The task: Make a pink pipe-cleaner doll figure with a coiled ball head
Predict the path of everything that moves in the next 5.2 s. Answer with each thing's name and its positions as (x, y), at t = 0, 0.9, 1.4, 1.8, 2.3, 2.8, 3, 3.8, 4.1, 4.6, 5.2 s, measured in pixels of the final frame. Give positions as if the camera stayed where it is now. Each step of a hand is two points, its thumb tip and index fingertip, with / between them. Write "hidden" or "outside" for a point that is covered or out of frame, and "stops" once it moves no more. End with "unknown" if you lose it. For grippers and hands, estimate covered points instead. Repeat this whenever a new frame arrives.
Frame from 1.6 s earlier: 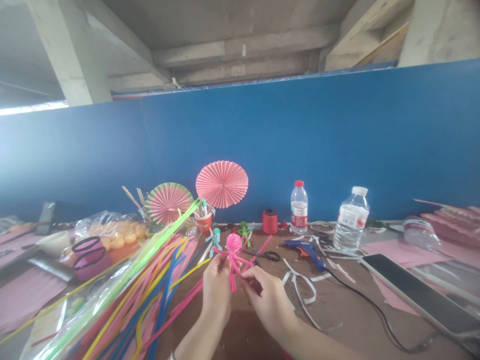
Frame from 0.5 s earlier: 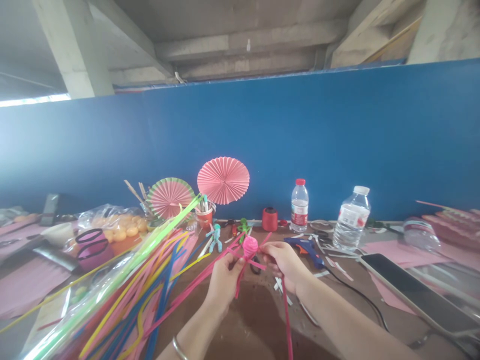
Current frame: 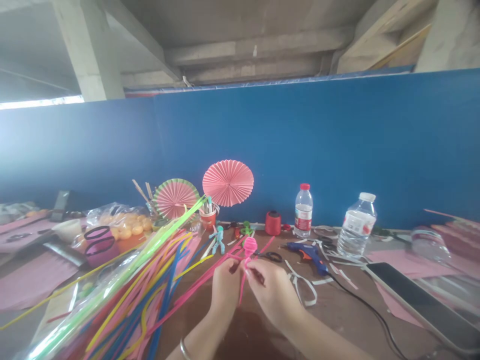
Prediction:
left hand: (246, 263)/(246, 274) (249, 264)/(249, 259) (255, 264)/(259, 265) (251, 259)/(260, 263) (252, 260)/(258, 262) (251, 260)/(255, 261) (249, 261)/(251, 261) (252, 262)/(252, 262) (251, 263)/(251, 263) (251, 262)/(252, 263) (254, 263)/(256, 260)
right hand: (253, 272)/(249, 281) (251, 258)/(248, 261) (253, 259)/(252, 264) (255, 258)/(256, 263) (253, 259)/(253, 264) (255, 257)/(254, 265) (253, 259)/(254, 269) (253, 258)/(254, 264) stops

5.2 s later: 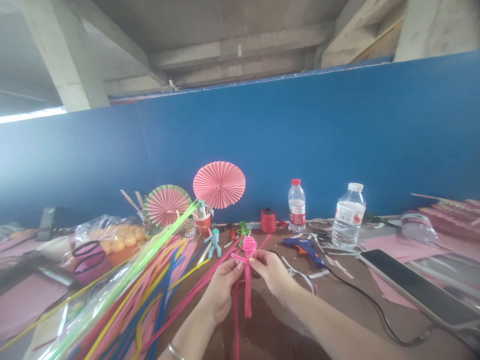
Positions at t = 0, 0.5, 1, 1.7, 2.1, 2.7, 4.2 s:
pink pipe-cleaner doll: (247, 260) (245, 259) (252, 247) (278, 218) (271, 217) (265, 217) (270, 220)
left hand: (248, 265)/(250, 261) (244, 261)/(245, 262) (243, 248)/(247, 248) (273, 223)/(279, 216) (264, 222)/(270, 220) (260, 220)/(267, 219) (270, 223)/(270, 223)
right hand: (246, 258)/(245, 266) (246, 255)/(242, 267) (254, 245)/(253, 256) (278, 219)/(274, 221) (274, 218)/(271, 223) (268, 227)/(264, 224) (276, 223)/(269, 223)

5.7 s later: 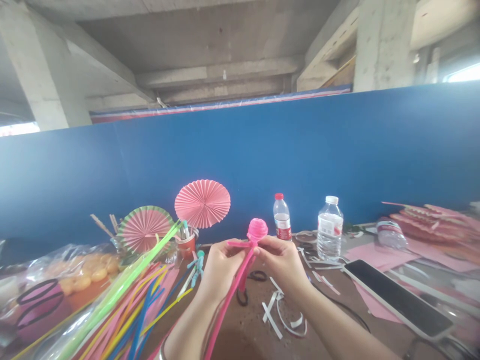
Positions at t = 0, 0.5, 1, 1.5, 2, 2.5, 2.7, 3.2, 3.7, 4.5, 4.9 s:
pink pipe-cleaner doll: (253, 244) (252, 243) (249, 245) (249, 245) (252, 243) (249, 246) (248, 244) (250, 244) (247, 244) (240, 258) (242, 259)
left hand: (255, 251)/(258, 247) (251, 250)/(257, 243) (247, 252)/(255, 245) (241, 252)/(253, 243) (249, 253)/(254, 244) (250, 247)/(250, 249) (249, 245)/(248, 244) (253, 245)/(253, 244) (242, 243)/(243, 239) (244, 266)/(244, 263) (244, 263)/(242, 266)
right hand: (252, 250)/(250, 244) (252, 246)/(249, 243) (251, 245)/(247, 241) (252, 246)/(250, 241) (256, 243)/(256, 239) (250, 250)/(262, 250) (248, 250)/(251, 254) (253, 249)/(254, 249) (250, 250)/(248, 247) (242, 269)/(241, 263) (254, 254)/(253, 260)

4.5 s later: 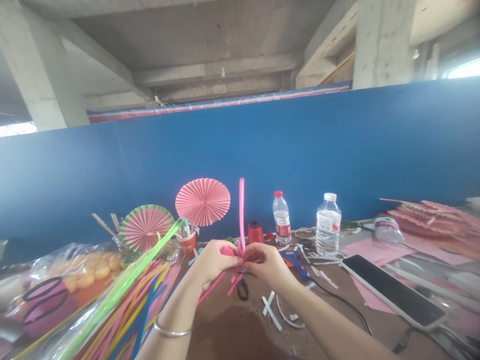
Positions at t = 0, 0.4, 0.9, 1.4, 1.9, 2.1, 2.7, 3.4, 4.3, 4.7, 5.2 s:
pink pipe-cleaner doll: (241, 254) (242, 255) (241, 242) (237, 238) (241, 254) (244, 259) (243, 254) (243, 251) (238, 239) (245, 259) (244, 255)
left hand: (244, 261)/(244, 259) (244, 258)/(243, 262) (240, 242)/(236, 242) (231, 236)/(230, 237) (244, 253)/(239, 249) (248, 257)/(242, 254) (247, 254)/(242, 255) (246, 249)/(242, 248) (234, 237)/(230, 240) (247, 256)/(240, 251) (246, 256)/(241, 256)
right hand: (243, 264)/(242, 259) (254, 249)/(253, 256) (255, 253)/(251, 254) (250, 254)/(249, 255) (255, 246)/(257, 247) (254, 247)/(257, 248) (258, 240)/(247, 241) (256, 247)/(249, 248) (253, 246)/(255, 253) (254, 245)/(258, 252) (257, 240)/(257, 245)

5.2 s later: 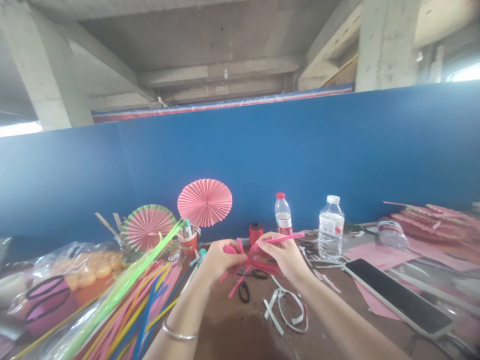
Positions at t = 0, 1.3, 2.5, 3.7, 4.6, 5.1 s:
pink pipe-cleaner doll: (246, 257) (239, 241) (242, 253) (250, 242) stops
left hand: (248, 258)/(243, 258) (236, 239)/(232, 241) (245, 252)/(239, 251) (226, 230)/(239, 235) (255, 246)/(249, 241) (256, 248)/(254, 245)
right hand: (259, 242)/(259, 246) (254, 250)/(251, 252) (252, 256)/(247, 252) (256, 247)/(260, 238) (259, 245)/(262, 241) (259, 246)/(263, 243)

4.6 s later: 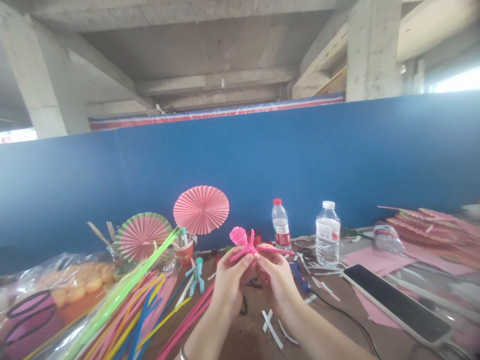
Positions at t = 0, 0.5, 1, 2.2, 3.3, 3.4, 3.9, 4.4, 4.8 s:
pink pipe-cleaner doll: (250, 249) (251, 251) (250, 253) (241, 250) (247, 254) (248, 255) (245, 252) (238, 249) (236, 248)
left hand: (252, 255)/(246, 250) (253, 256)/(251, 254) (252, 255)/(250, 255) (246, 251)/(244, 251) (250, 254)/(250, 257) (250, 255)/(250, 257) (248, 254)/(244, 255) (244, 248)/(236, 250) (241, 247)/(236, 248)
right hand: (256, 254)/(259, 249) (256, 255)/(260, 252) (253, 257)/(262, 257) (264, 258)/(257, 259) (247, 270)/(251, 270) (247, 265)/(250, 267) (260, 248)/(259, 253) (250, 261)/(247, 264) (255, 258)/(250, 265)

